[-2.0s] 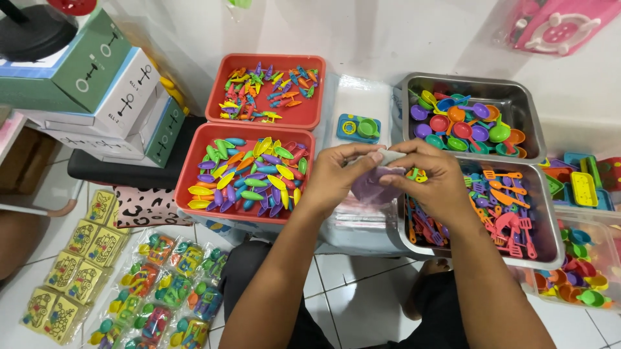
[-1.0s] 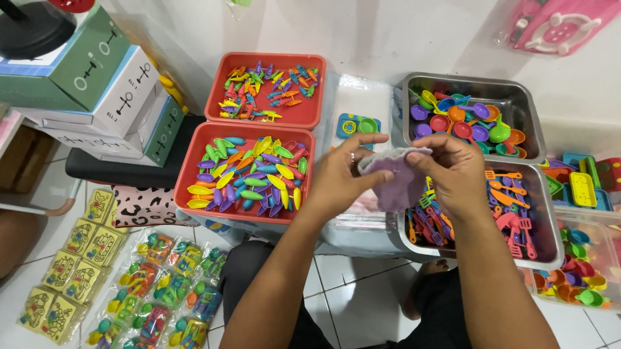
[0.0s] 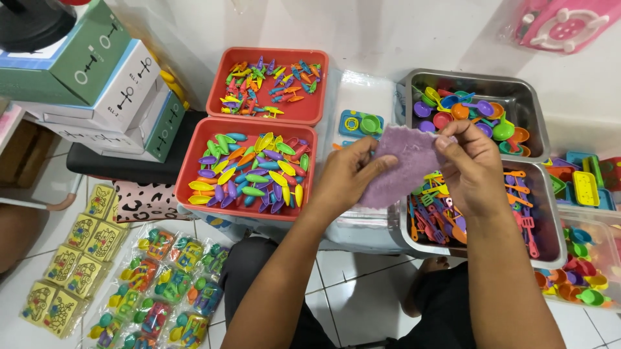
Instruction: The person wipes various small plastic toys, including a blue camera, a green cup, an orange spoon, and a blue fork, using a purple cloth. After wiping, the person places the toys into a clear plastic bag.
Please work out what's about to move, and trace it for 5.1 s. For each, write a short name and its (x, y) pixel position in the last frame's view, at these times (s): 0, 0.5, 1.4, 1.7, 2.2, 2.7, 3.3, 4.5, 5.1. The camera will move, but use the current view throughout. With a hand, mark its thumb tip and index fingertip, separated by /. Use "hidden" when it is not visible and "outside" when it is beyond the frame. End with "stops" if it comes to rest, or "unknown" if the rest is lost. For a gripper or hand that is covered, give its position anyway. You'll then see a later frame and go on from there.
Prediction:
purple cloth: (403, 163) (411, 192) (393, 204) (418, 147) (407, 143) (429, 130) (422, 131) (403, 159) (406, 159)
small purple plastic toy: hidden hidden hidden hidden hidden (330, 88) (404, 138) (391, 151) (392, 154)
left hand: (396, 163)/(388, 162) (388, 196)/(385, 192) (364, 179)/(368, 167) (281, 82)/(280, 75) (282, 71)/(274, 70) (319, 82)/(320, 82) (406, 141)/(406, 124) (387, 157)/(389, 148) (389, 143)/(398, 147)
right hand: (442, 140)/(446, 138) (429, 174)/(429, 168) (404, 197)/(407, 192) (433, 154)/(438, 144) (420, 150)/(425, 139) (450, 127)/(443, 113) (417, 141)/(424, 139) (398, 162)/(409, 160) (395, 152)/(408, 167)

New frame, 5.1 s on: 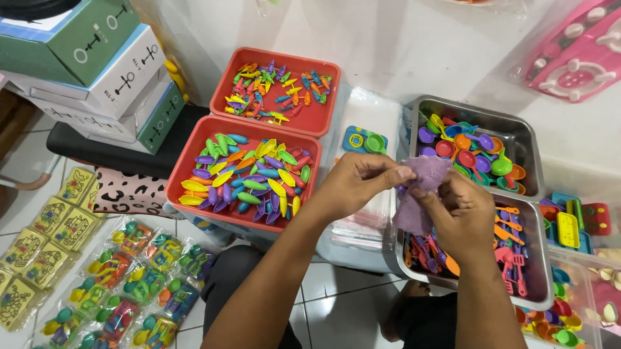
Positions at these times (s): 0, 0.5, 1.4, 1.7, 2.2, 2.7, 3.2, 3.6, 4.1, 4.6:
purple cloth: (419, 192) (424, 191) (426, 167) (416, 161) (435, 166) (438, 171) (430, 181) (430, 183) (424, 182) (419, 181)
small purple plastic toy: (405, 185) (405, 187) (406, 170) (411, 154) (421, 160) (423, 167) (419, 164) (421, 173) hidden hidden
left hand: (403, 173)/(411, 177) (408, 173)/(417, 173) (401, 162)/(402, 155) (399, 153)/(399, 147) (420, 173)/(415, 154) (424, 179)/(424, 158) (416, 178)/(418, 162) (417, 185)/(422, 174) (411, 182)/(414, 173) (409, 184)/(412, 173)
right hand: (409, 184)/(421, 200) (418, 181)/(420, 186) (443, 167)/(438, 172) (420, 168)/(421, 170) (431, 173)/(441, 166) (432, 177)/(439, 171) (428, 180)/(429, 173) (435, 176)/(437, 186) (427, 172)/(424, 181) (423, 169)/(420, 181)

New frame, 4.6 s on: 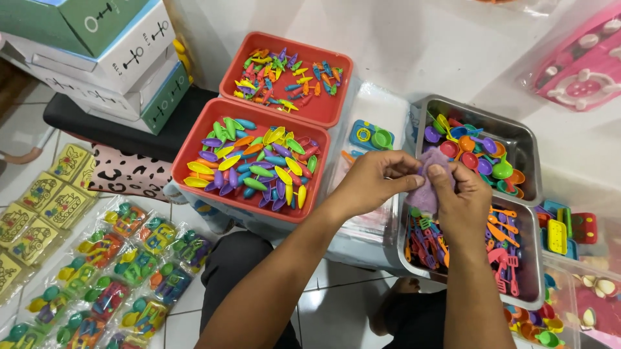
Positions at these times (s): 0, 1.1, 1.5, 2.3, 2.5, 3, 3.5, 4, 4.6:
purple cloth: (428, 180) (430, 177) (433, 175) (439, 174) (436, 170) (436, 178) (422, 188) (432, 193) (431, 203)
yellow two-part plastic toy: hidden hidden hidden (306, 145) (349, 155) (419, 169) (419, 172) (427, 179) (426, 178)
left hand: (417, 183)/(422, 172) (376, 174)/(380, 162) (295, 132)/(301, 129) (302, 145)/(300, 145) (340, 138)/(352, 149) (425, 178)/(426, 177) (425, 184)/(425, 170) (434, 192)/(432, 183) (430, 189)/(442, 185)
right hand: (433, 168)/(429, 180) (456, 174)/(447, 169) (458, 167)/(451, 164) (459, 164)/(453, 160) (454, 164)/(451, 157) (437, 179)/(434, 182) (430, 199)/(434, 179) (430, 204)/(428, 186) (444, 196)/(437, 194)

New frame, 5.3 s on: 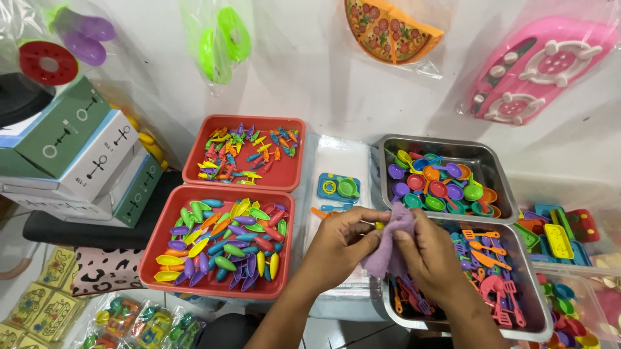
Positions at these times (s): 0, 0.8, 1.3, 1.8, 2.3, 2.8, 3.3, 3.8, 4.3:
purple cloth: (390, 241) (390, 255) (395, 257) (393, 248) (415, 215) (384, 232) (399, 248) (396, 248) (392, 248)
yellow two-part plastic toy: (379, 226) (380, 225) (379, 224) (378, 223) (361, 197) (378, 207) (388, 224) (386, 224) (382, 218)
left hand: (379, 238)/(390, 221) (373, 245)/(385, 219) (378, 254)/(392, 235) (375, 236)/(377, 223) (359, 206)/(354, 195) (386, 221)/(380, 209) (396, 235)/(397, 211) (389, 241)/(392, 214) (384, 227)/(388, 214)
right hand: (398, 234)/(397, 232) (389, 241)/(391, 234) (396, 234)/(394, 238) (389, 236)/(389, 228) (447, 196)/(425, 203) (394, 217)/(386, 202) (400, 219)/(401, 237) (397, 214)/(400, 237) (387, 223)/(389, 229)

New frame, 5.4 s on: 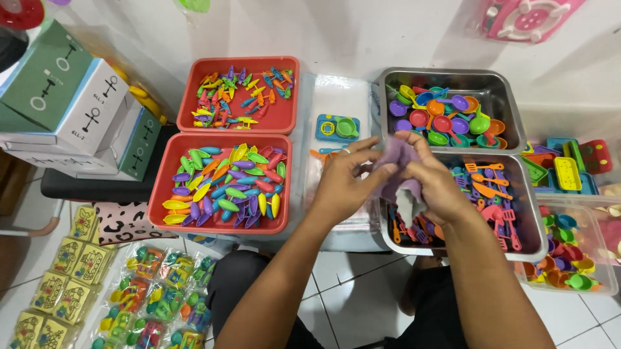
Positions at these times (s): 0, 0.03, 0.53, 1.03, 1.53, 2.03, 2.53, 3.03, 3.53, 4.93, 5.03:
purple cloth: (399, 173) (397, 173) (397, 152) (392, 65) (374, 85) stops
clear plastic bag: hidden hidden hidden hidden hidden (340, 188) (344, 184) (345, 177) (296, 192) (326, 214) (326, 215)
left hand: (388, 167)/(387, 152) (386, 167)/(388, 156) (349, 162)/(335, 136) (349, 222)/(340, 212) (352, 229)/(344, 220) (310, 177)/(318, 172) (324, 170)/(331, 165) (324, 168)/(327, 159) (251, 170)/(262, 172) (349, 178)/(354, 168) (347, 180)/(352, 169)
right hand: (406, 173)/(401, 136) (404, 174)/(401, 136) (417, 147)/(419, 137) (406, 54)/(433, 36) (341, 168)/(342, 160) (345, 194)/(344, 179) (345, 171)/(340, 167) (341, 155)/(343, 142) (349, 134)/(333, 131) (350, 167)/(353, 145) (349, 166)/(352, 153)

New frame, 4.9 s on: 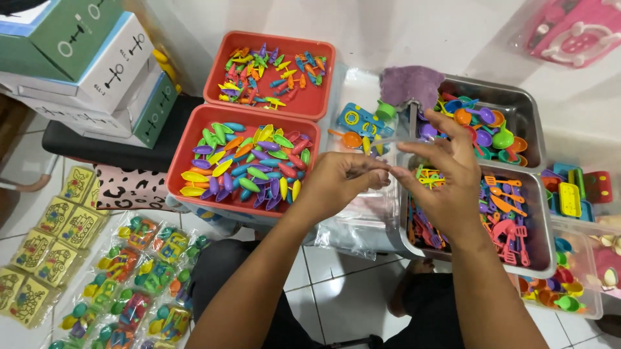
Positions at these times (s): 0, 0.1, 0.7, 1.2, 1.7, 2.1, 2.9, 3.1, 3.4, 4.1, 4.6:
blue toy stove with yellow burners: (361, 121) (361, 121) (361, 121) (354, 114) (400, 65) (479, 92) (446, 125) (449, 127) (443, 130) (426, 141) (426, 145)
clear plastic bag: (357, 211) (356, 212) (359, 227) (354, 226) (355, 219) (360, 205) (369, 198) (371, 199) (378, 201) (376, 202) (372, 200)
left hand: (384, 178)/(390, 169) (382, 180)/(388, 170) (377, 211)/(385, 210) (377, 212)/(383, 212) (374, 184)/(382, 181) (369, 168)/(382, 158) (385, 178)/(390, 170) (394, 183)/(398, 168) (398, 187)/(408, 173) (392, 176)/(399, 176) (390, 170)/(402, 171)
right hand: (390, 167)/(399, 145) (390, 166)/(395, 153) (421, 124)/(431, 110) (344, 125)/(352, 96) (436, 52)/(434, 71) (502, 121)/(494, 108) (451, 150)/(460, 125) (447, 156)/(452, 140) (439, 158)/(447, 140) (427, 164)/(437, 124) (432, 162)/(436, 131)

